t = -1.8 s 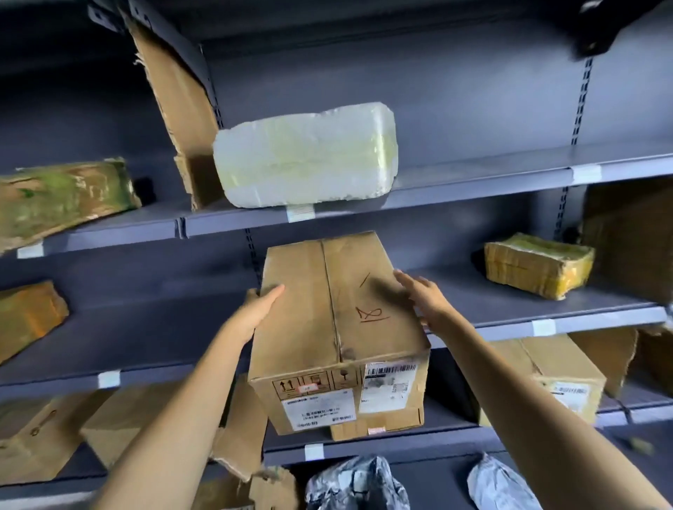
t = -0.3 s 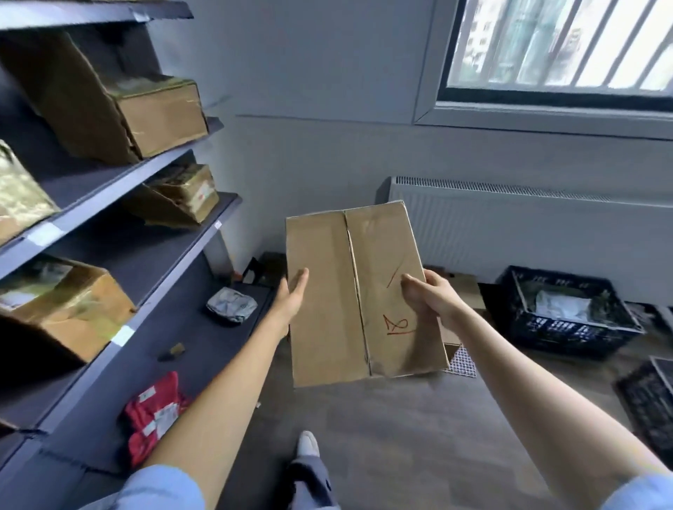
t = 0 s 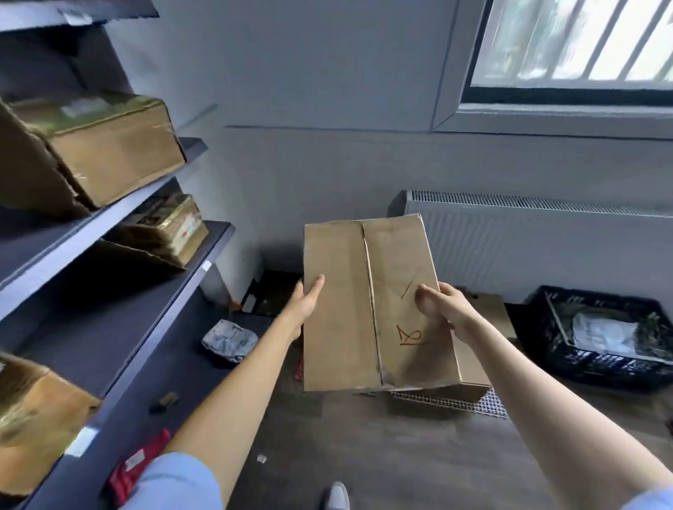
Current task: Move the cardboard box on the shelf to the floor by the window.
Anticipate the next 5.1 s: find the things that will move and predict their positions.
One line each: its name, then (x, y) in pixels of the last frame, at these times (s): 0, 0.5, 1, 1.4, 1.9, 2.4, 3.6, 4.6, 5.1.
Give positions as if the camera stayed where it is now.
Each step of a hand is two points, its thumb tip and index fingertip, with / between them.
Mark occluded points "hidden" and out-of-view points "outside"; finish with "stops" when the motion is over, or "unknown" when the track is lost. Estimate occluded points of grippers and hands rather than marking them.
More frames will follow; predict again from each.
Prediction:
cardboard box with red handwritten mark: (376, 305) (442, 291) (470, 316) (440, 311) (436, 299) stops
left hand: (321, 273)/(298, 277) (409, 245)/(384, 250) (441, 296)/(427, 313) (435, 317)/(430, 325) (418, 298)/(418, 305) (406, 268)/(406, 275) (28, 145)/(30, 155) outside outside
right hand: (419, 288)/(415, 290) (475, 246)/(475, 266) (465, 267)/(474, 273) (436, 286)/(436, 282) (461, 301)/(467, 310) (427, 271)/(428, 271) (141, 116)/(126, 116) outside outside

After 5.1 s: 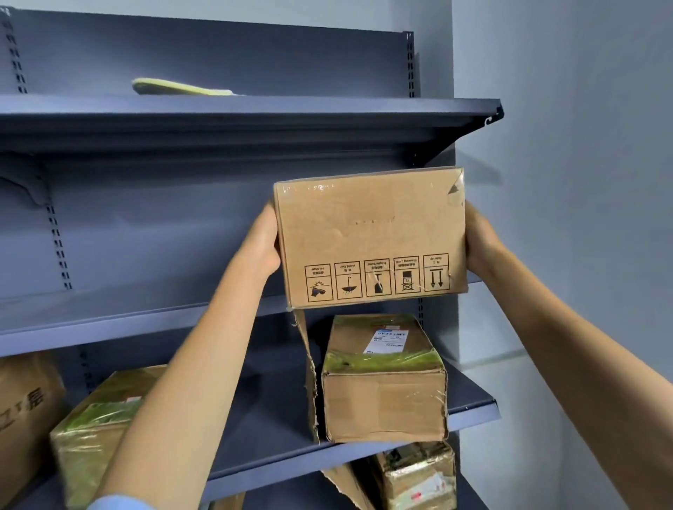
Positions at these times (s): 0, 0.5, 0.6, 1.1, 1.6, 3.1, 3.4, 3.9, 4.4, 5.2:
cardboard box with printed handling symbols: (370, 238) (396, 305) (417, 363) hidden hidden hidden hidden hidden hidden hidden
cardboard box with yellow-taped edges and white label: (383, 379) (383, 379) (383, 379) (383, 379) (383, 379) (383, 379) (383, 379) (380, 380) (410, 384) outside
left hand: (293, 193)/(307, 209) (339, 285)/(316, 260) (342, 338)/(327, 302) outside unknown
right hand: (447, 199)/(434, 216) (462, 300)/(459, 306) (492, 345)/(485, 351) unknown

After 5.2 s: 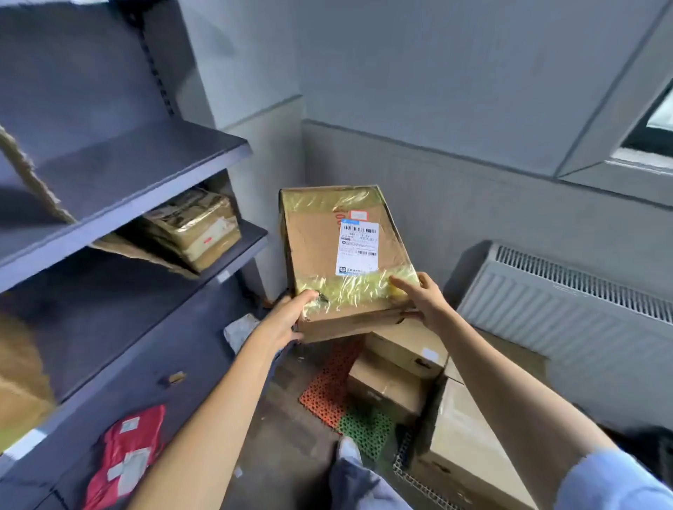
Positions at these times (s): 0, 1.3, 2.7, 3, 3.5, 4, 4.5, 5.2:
cardboard box with yellow-taped edges and white label: (345, 258) (608, 438) hidden hidden hidden hidden hidden hidden
left hand: (319, 292)/(303, 293) (586, 449)/(567, 429) outside outside outside outside unknown
right hand: (388, 278)/(399, 280) (647, 482)/(649, 487) (259, 434)/(254, 440) outside outside outside outside outside

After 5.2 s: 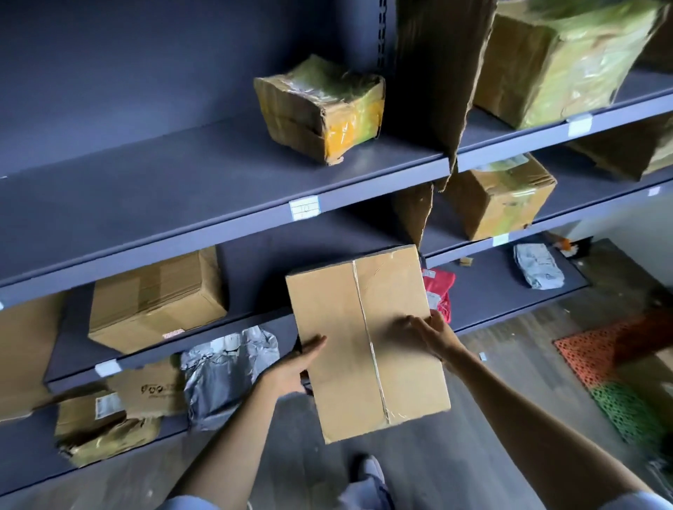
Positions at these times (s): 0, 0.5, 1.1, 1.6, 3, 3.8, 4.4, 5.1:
cardboard box with white labels on its end: (368, 342) outside outside outside outside stops
small box wrapped in yellow-green tape: (563, 58) (563, 58) (563, 58) (563, 58) (563, 58) (563, 58) (575, 59) (637, 68)
left hand: (333, 341)/(317, 342) outside/(670, 376) outside outside outside outside (616, 22)/(546, 50) (671, 69)/(605, 93)
right hand: (410, 319)/(415, 320) outside outside outside outside outside outside/(668, 43) outside

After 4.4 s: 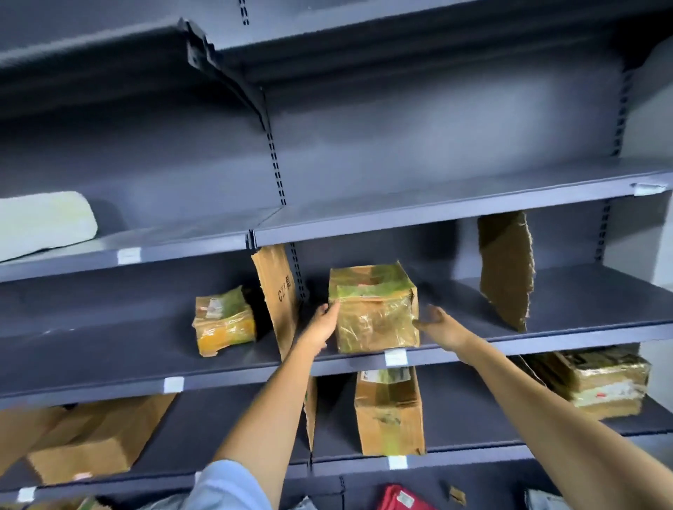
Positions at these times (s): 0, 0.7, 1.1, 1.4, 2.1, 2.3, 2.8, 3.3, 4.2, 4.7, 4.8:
small box wrapped in yellow-green tape: (373, 307) (409, 320) (547, 454) outside hidden hidden outside outside stops
worn printed box with red-and-white tape: (594, 381) (594, 381) (594, 381) (594, 381) (594, 381) (594, 381) (594, 381) (594, 381) (596, 383) (607, 395) (626, 396)
left hand: (339, 297)/(325, 303) (383, 328)/(377, 335) (550, 508)/(538, 495) outside unknown
right hand: (408, 320)/(427, 306) (442, 301)/(446, 309) (630, 487)/(627, 474) outside unknown

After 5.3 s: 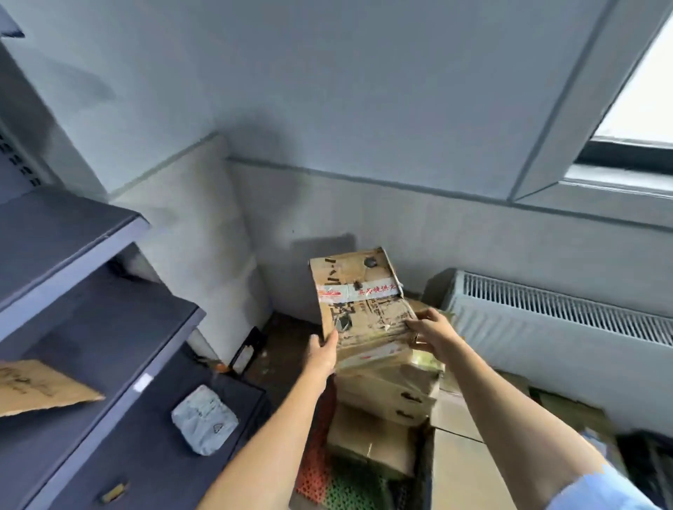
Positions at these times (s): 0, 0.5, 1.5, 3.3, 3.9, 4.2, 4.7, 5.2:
worn printed box with red-and-white tape: (361, 305) (553, 390) (470, 385) stops
narrow orange-brown taped box with label: hidden hidden hidden outside outside outside (294, 490) (583, 482)
left hand: (336, 327)/(320, 334) (518, 399)/(499, 398) (431, 405)/(417, 394) outside outside outside outside outside
right hand: (405, 322)/(409, 319) (593, 434)/(591, 423) (483, 416)/(479, 412) outside outside outside outside/(344, 507) outside

